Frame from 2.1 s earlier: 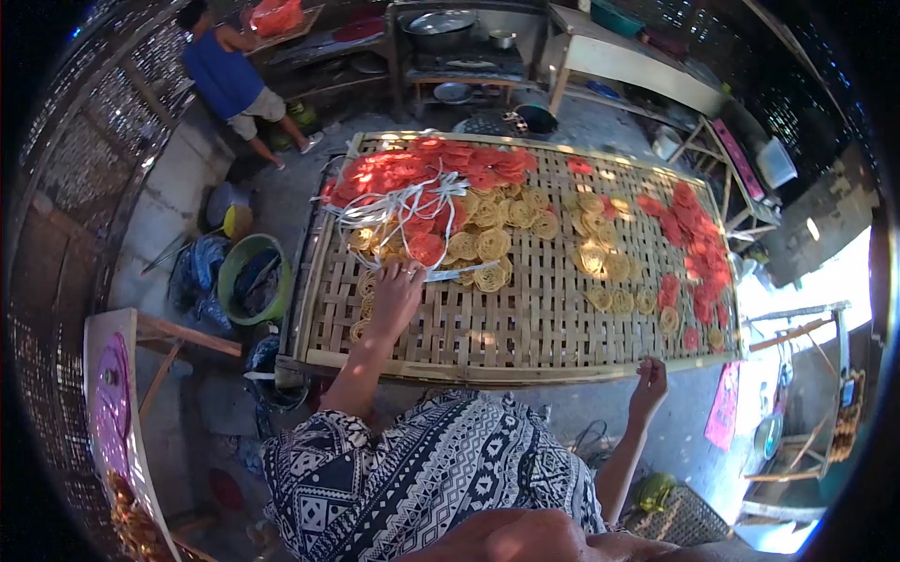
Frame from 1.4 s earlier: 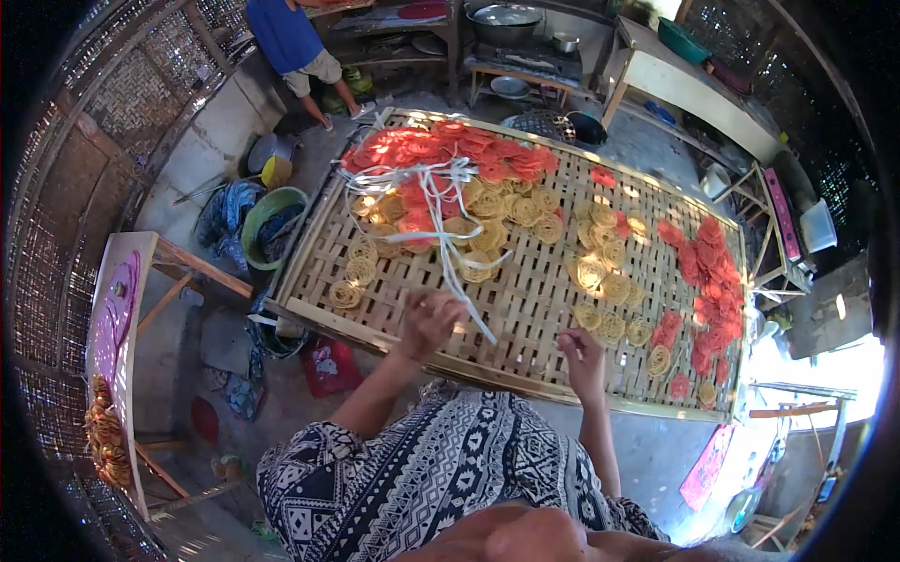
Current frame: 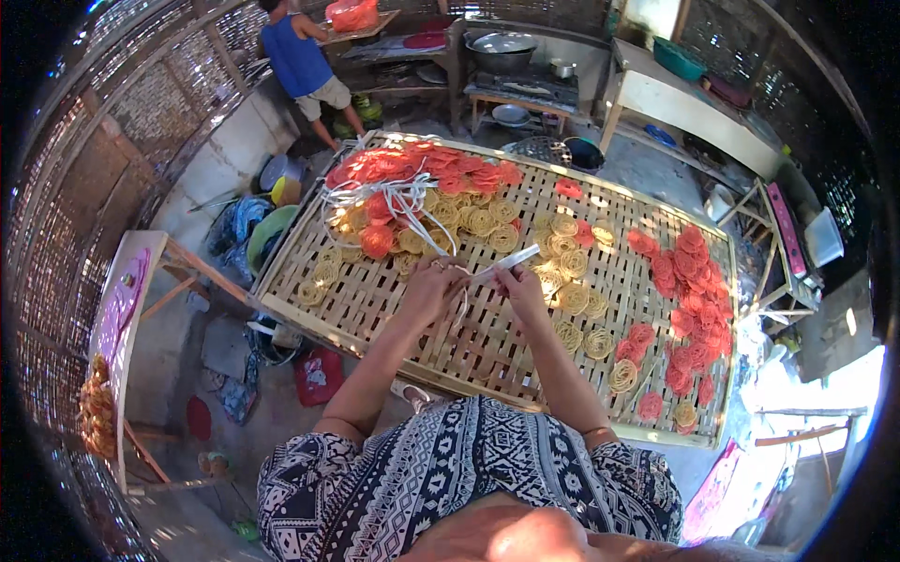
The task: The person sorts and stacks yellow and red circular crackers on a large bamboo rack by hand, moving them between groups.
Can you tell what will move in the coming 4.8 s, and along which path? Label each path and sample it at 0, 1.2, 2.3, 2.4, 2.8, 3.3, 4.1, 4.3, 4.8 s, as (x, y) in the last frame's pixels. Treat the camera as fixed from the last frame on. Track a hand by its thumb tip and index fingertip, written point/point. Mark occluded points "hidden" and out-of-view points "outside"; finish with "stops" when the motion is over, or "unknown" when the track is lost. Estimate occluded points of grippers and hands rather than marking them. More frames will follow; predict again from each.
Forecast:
single white plastic string: (481, 275) (332, 237) (467, 344) (467, 344) (467, 344) (459, 358) (455, 360) (457, 361) (460, 368)
thin bamboo needle: (644, 382) (644, 382) (630, 394) (630, 395) (627, 392) (588, 357) (580, 360) (579, 369) (575, 387)
left hand: (465, 282)/(466, 269) (311, 238)/(321, 238) (564, 370)/(567, 359) (572, 371)/(573, 362) (578, 360)/(579, 357) (566, 345)/(566, 344) (563, 347)/(563, 347) (563, 352)/(565, 348) (567, 388)/(572, 375)
right hand: (498, 265)/(495, 276) (664, 337)/(656, 340) (640, 395)/(633, 388) (640, 393)/(633, 390) (636, 392)/(635, 388) (586, 371)/(589, 368) (581, 376)/(584, 373) (580, 380)/(583, 376) (588, 393)/(589, 388)

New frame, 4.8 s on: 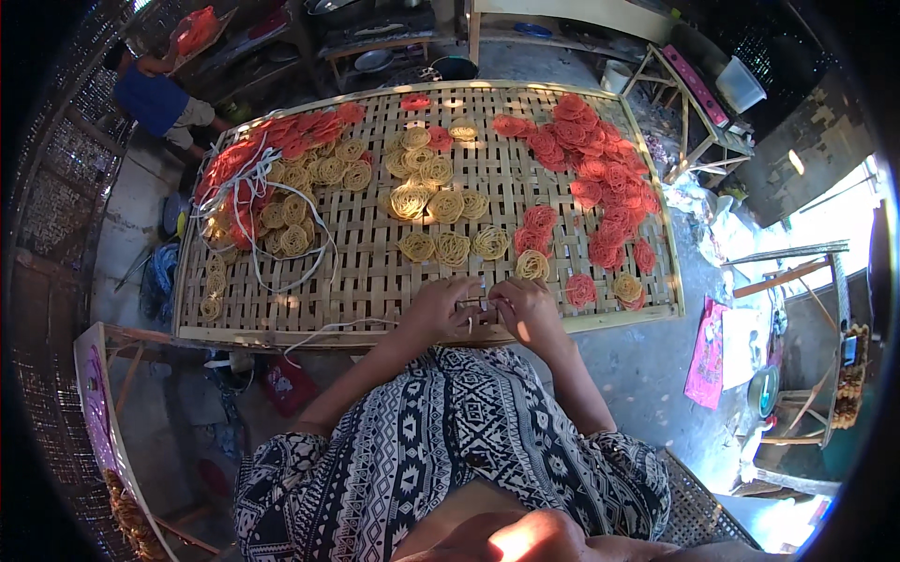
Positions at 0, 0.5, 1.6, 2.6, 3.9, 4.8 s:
single white plastic string: (352, 323) (335, 338) hidden hidden hidden hidden
thin bamboo needle: (474, 301) hidden (479, 251) (426, 234) (445, 236) (443, 242)
yellow spiral cracker: (532, 266) (535, 269) (445, 287) (405, 277) hidden hidden
yellow spiral cracker: (491, 243) (491, 243) (491, 243) (461, 209) hidden hidden
yellow spiral cracker: (453, 249) (453, 249) (453, 249) (453, 249) (453, 249) (465, 198)
left hand: (475, 303)/(475, 288) (410, 268)/(415, 273) (436, 302)/(439, 313) (404, 285)/(411, 292) (410, 293)/(413, 299) (409, 294)/(411, 297)
right hand: (500, 301)/(499, 296) (539, 273)/(548, 255) (504, 247)/(508, 229) (466, 210)/(476, 207) (481, 205)/(486, 204) (479, 210)/(481, 203)

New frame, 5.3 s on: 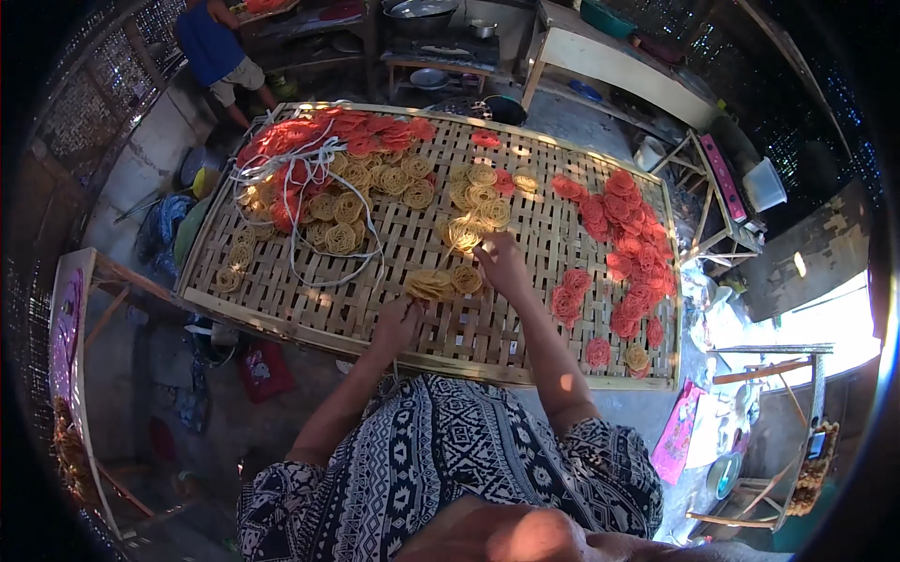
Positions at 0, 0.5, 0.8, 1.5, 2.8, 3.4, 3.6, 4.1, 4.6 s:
yellow spiral cracker: (465, 235) (482, 219) (479, 218) hidden hidden hidden hidden hidden hidden
yellow spiral cracker: hidden hidden hidden hidden (496, 225) (462, 292) (469, 317) (444, 343) (444, 343)
right hand: (476, 251)/(484, 238) (498, 222)/(499, 224) (496, 222)/(497, 223) (485, 208)/(483, 209) (514, 223)/(512, 224) (473, 280)/(470, 276) (469, 288)/(463, 276) (436, 324)/(426, 292) (443, 315)/(436, 285)

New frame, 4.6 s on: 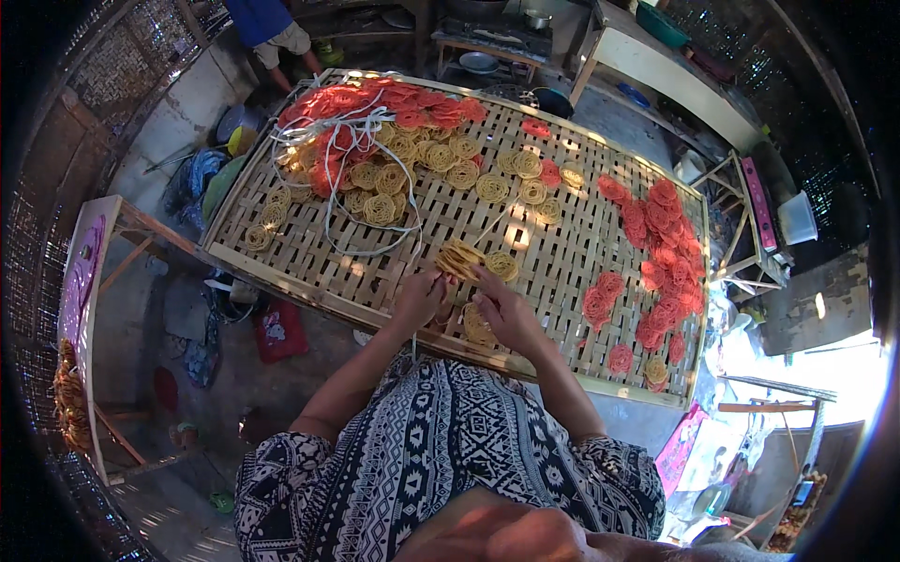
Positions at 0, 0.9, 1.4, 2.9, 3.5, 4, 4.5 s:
single white plastic string: (413, 348) hidden hidden hidden hidden hidden (424, 309)
thin bamboo needle: (488, 229) (548, 264) (548, 282) (522, 244) (531, 258) (537, 249) (501, 222)
stack of threaded crackers: (460, 260) (504, 289) (515, 300) (495, 278) (504, 279) (506, 275) (462, 246)
red spiral cracker: hidden (649, 273) (602, 257) (507, 263) (516, 268) hidden hidden
red spiral cracker: hidden hidden hidden (558, 216) (573, 224) (520, 265) hidden
left hand: (444, 277)/(449, 282) (484, 304)/(485, 308) (497, 310)/(498, 317) (480, 295)/(483, 303) (488, 295)/(489, 306) (488, 293)/(491, 304) (459, 240)/(445, 203)
right hand: (478, 300)/(474, 268) (654, 281)/(661, 280) (626, 264)/(618, 275) (580, 215)/(573, 219) (591, 227)/(589, 229) (548, 253)/(546, 253) (499, 225)/(497, 228)

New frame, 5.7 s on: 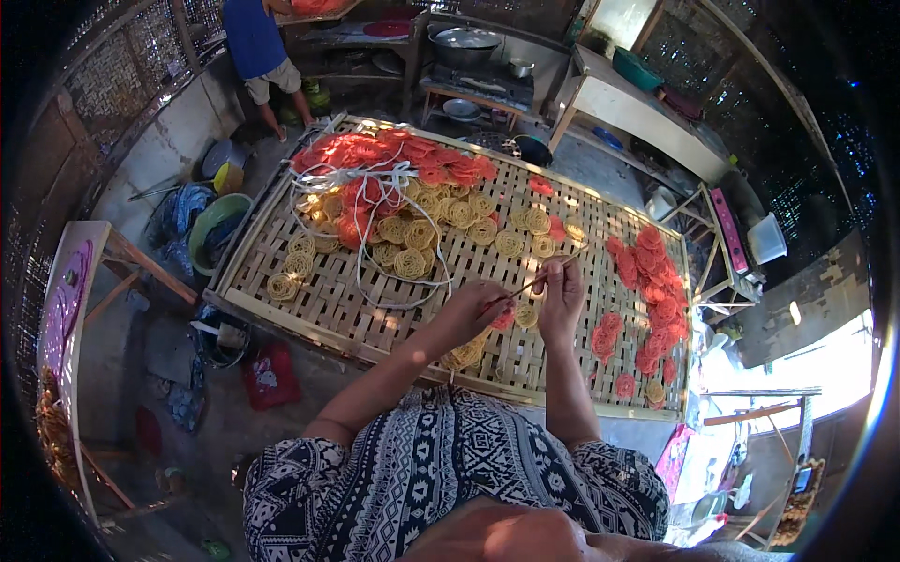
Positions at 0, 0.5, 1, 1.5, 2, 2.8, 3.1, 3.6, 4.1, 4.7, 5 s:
single white plastic string: (451, 377) (450, 323) (443, 319) (448, 321) (442, 320) (447, 318) (446, 313) hidden hidden hidden hidden
thin bamboo needle: (536, 281) (444, 263) (421, 265) hidden hidden (426, 263) (430, 255) (384, 255) (401, 244) (396, 255) (402, 258)
stack of threaded crackers: (468, 346) (465, 338) (461, 339) (464, 341) (460, 341) (463, 340) (463, 336) (445, 345) stops
handful of yellow crackers: hidden hidden hidden (461, 218) (448, 219) (439, 253) (450, 261) (480, 237) (478, 230) hidden hidden
left hand: (505, 311)/(506, 301) (449, 288)/(456, 290) (426, 290)/(432, 302) (431, 297)/(435, 306) (427, 296)/(429, 302) (429, 293)/(430, 302) (429, 293)/(427, 299) (396, 292)/(404, 300) (407, 277)/(417, 282) (401, 288)/(411, 295) (402, 302)/(407, 302)
right hand: (552, 264)/(541, 271) (493, 198)/(485, 210) (473, 182)/(462, 154) (460, 187)/(467, 158) (429, 220)/(445, 188) (451, 259)/(453, 228) (450, 262)/(453, 226) (479, 278)/(473, 256) (480, 208)/(485, 200) (438, 242)/(444, 232) (408, 239)/(420, 235)

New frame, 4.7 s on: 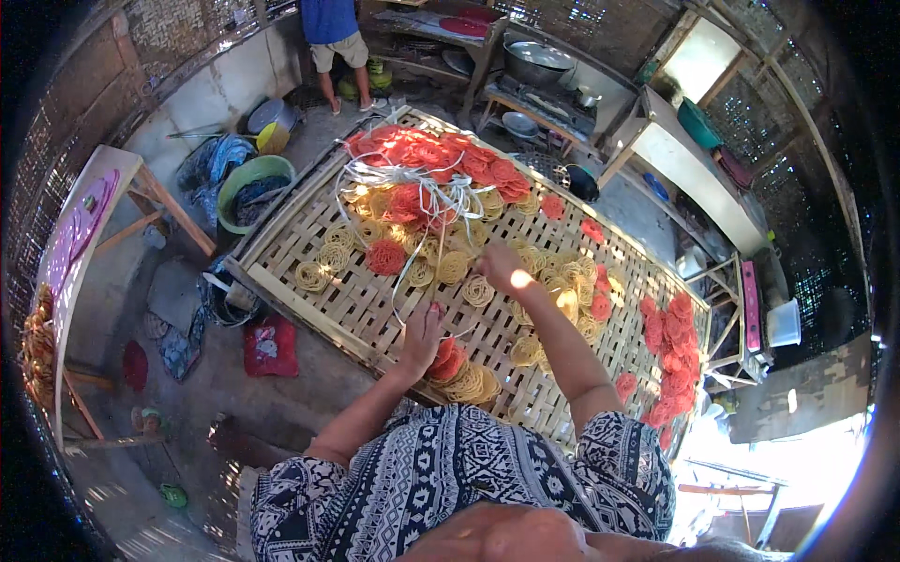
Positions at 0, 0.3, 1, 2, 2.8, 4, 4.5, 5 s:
thin bamboo needle: (437, 270) (443, 276) (467, 306) (530, 308) hidden (511, 261) (491, 265) (503, 265)
yellow spiral cracker: hidden hidden hidden (573, 293) (494, 320) hidden hidden hidden
left hand: (435, 305)/(443, 314) (433, 321)/(438, 321) (447, 344)/(450, 335) (493, 328)/(489, 338) (485, 328)/(494, 321) (479, 297)/(486, 297) (481, 303)/(481, 311) (479, 299)/(479, 313)
right hand: (479, 263)/(487, 254) (452, 255)/(464, 253) (360, 240)/(370, 241) (596, 292)/(579, 284) (557, 343)/(577, 320) (344, 264)/(352, 237) (424, 214)/(428, 194) (525, 289)/(538, 269)

